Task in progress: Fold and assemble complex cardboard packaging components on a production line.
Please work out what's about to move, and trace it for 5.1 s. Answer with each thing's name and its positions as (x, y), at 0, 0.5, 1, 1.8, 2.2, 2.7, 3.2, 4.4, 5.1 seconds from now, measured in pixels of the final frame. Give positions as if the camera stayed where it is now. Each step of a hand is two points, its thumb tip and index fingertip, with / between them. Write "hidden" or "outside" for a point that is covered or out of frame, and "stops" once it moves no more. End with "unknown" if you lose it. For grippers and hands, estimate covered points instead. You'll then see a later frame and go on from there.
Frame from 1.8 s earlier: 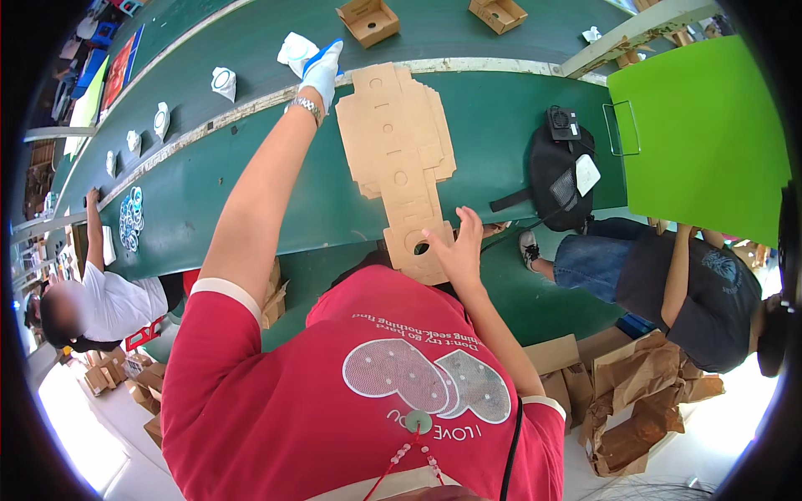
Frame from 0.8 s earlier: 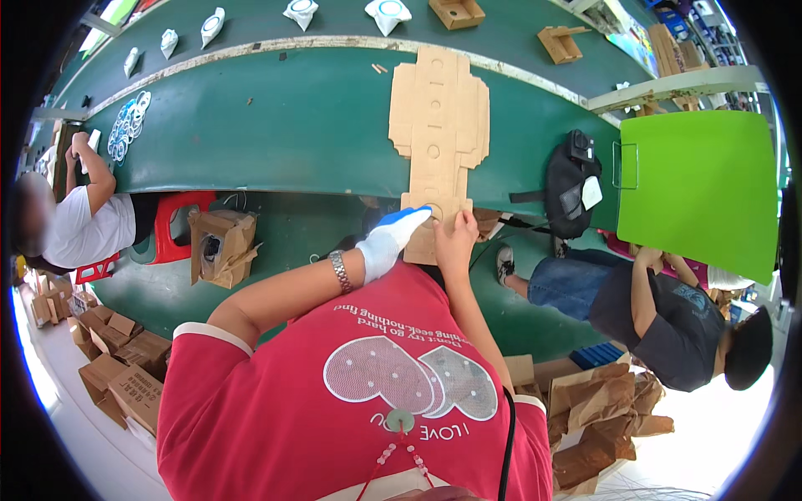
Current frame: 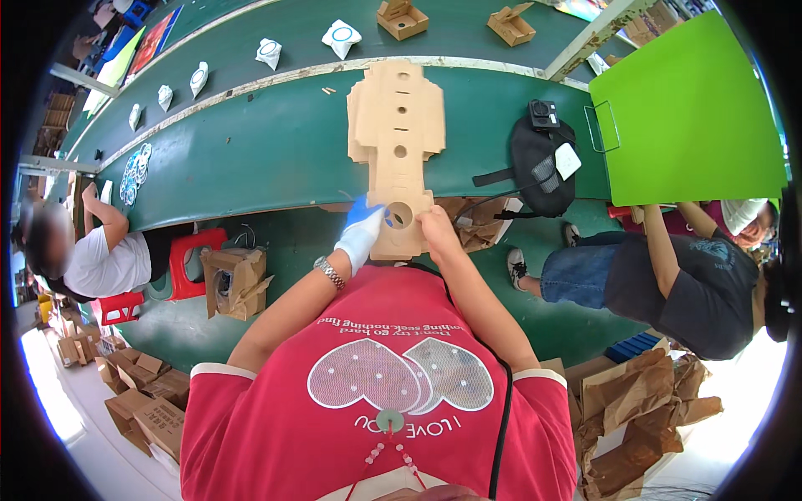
brown die-cut cardboard box: (400, 148) (412, 131) (374, 197) (409, 251) (420, 273) (399, 264) (416, 256) (352, 147) (351, 165)
left hand: (386, 198)/(380, 199) (326, 132)/(393, 145) (333, 163)/(340, 158) (351, 182)/(340, 142) (371, 198)/(390, 187) (363, 167)/(366, 143) (365, 236)/(374, 216) (354, 203)/(333, 143) (327, 180)/(346, 161)
right hand: (412, 210)/(409, 204) (441, 148)/(436, 175) (454, 107)/(398, 115) (416, 188)/(406, 132) (459, 192)/(430, 159) (426, 159)/(421, 151) (409, 238)/(405, 229) (411, 170)/(408, 167) (418, 181)/(400, 158)

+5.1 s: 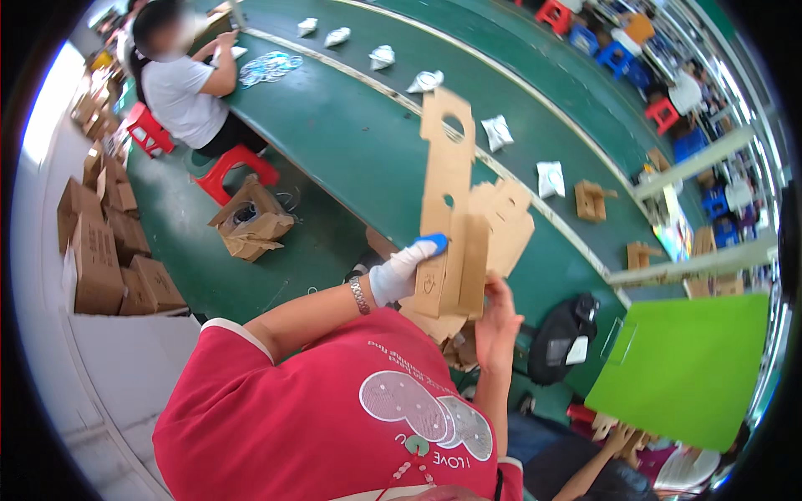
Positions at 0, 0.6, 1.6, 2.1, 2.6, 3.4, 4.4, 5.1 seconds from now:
brown die-cut cardboard box: (451, 244) (427, 285) (433, 308) (418, 334) (469, 243) (503, 225) (471, 237) (470, 220)
left hand: (438, 244)/(457, 242) (420, 285)/(431, 271) (400, 276)/(411, 263) (433, 296)/(430, 292) (410, 257)/(414, 233) (478, 277)/(494, 236) (452, 240)/(466, 235) (453, 248)/(460, 226)
right hand: (498, 300)/(492, 273) (447, 292)/(434, 284) (477, 298)/(447, 288) (442, 298)/(440, 294) (484, 257)/(491, 264) (484, 269)/(491, 275) (469, 274)/(484, 248) (478, 260)/(485, 255)

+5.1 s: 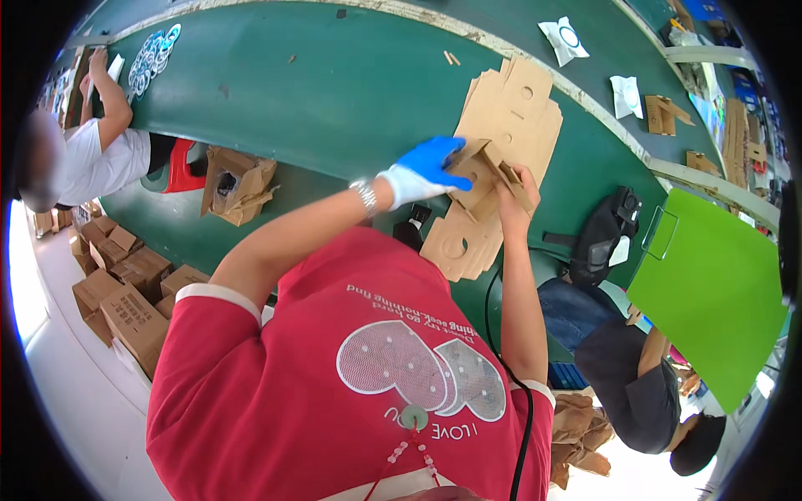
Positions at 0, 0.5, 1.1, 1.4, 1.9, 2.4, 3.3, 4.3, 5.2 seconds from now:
brown die-cut cardboard box: (484, 175) (532, 12) (589, 83) (623, 145) (661, 292) stops
brown die-cut cardboard box: (504, 140) (504, 140) (495, 165) (496, 180) (513, 165) (525, 192) (468, 274) (466, 308) (468, 314)
left hand: (467, 179)/(467, 143) (495, 19)/(488, 19) (445, 230)/(447, 209) (460, 240)/(457, 220) (475, 231)/(465, 224) (499, 224)/(505, 214) (469, 276)/(470, 214) (504, 254)/(507, 220) (497, 270)/(495, 250)
right hand: (500, 177)/(507, 168) (501, 212)/(527, 209) (465, 246)/(500, 234) (474, 247)/(492, 236) (507, 246)/(510, 232) (544, 240)/(529, 257) (516, 256)/(554, 200) (555, 263)/(532, 243) (502, 271)/(521, 258)

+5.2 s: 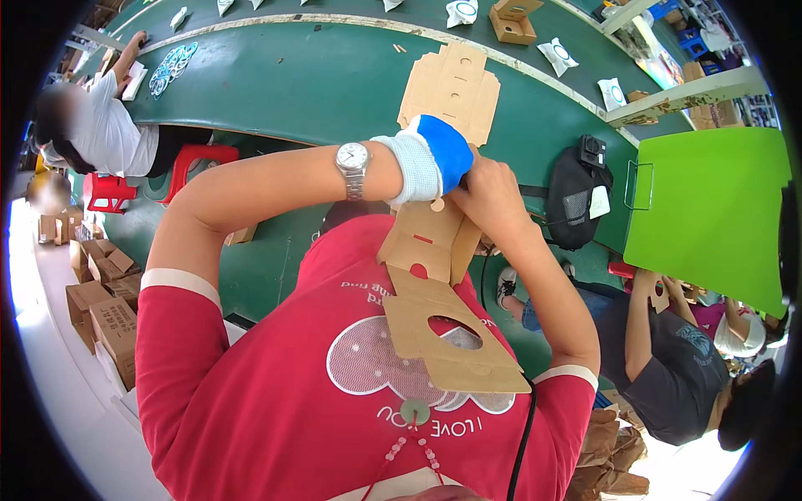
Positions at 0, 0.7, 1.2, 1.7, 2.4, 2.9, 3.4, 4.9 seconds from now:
brown die-cut cardboard box: (429, 250) (441, 111) (430, 195) (433, 177) (436, 250) (433, 235) (415, 158) (423, 184)
left hand: (444, 180)/(441, 165) (437, 166)/(441, 120) (413, 184)/(416, 142) (413, 162)/(405, 120) (427, 204)/(437, 195) (436, 199)/(428, 173) (420, 197)/(414, 141) (415, 165)/(417, 148)
right hand: (450, 181)/(466, 163) (463, 156)/(452, 162) (476, 186)/(462, 169) (473, 161)/(471, 162) (463, 196)/(455, 199) (438, 213)/(444, 210) (444, 163)/(458, 160) (455, 172)/(448, 159)

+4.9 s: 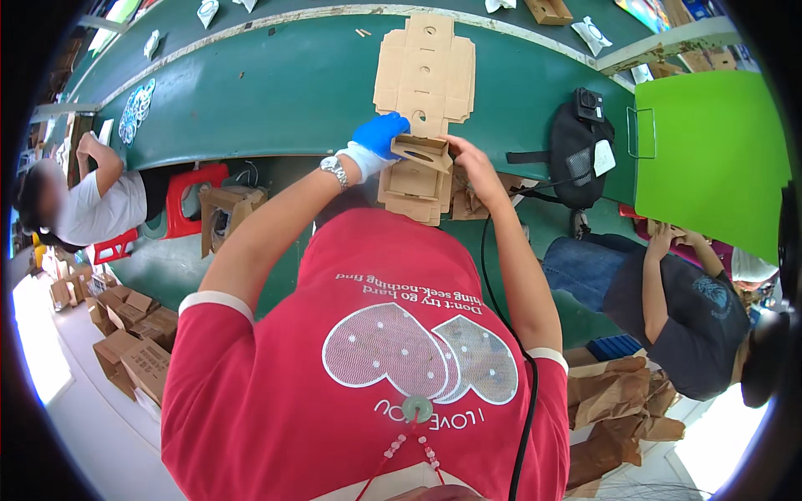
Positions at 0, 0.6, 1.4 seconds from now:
brown die-cut cardboard box: (420, 169) (428, 170) outside
left hand: (408, 152)/(406, 134) (410, 152)/(413, 135) outside
right hand: (450, 154)/(440, 140) (439, 151)/(442, 144) (453, 156)/(475, 155)

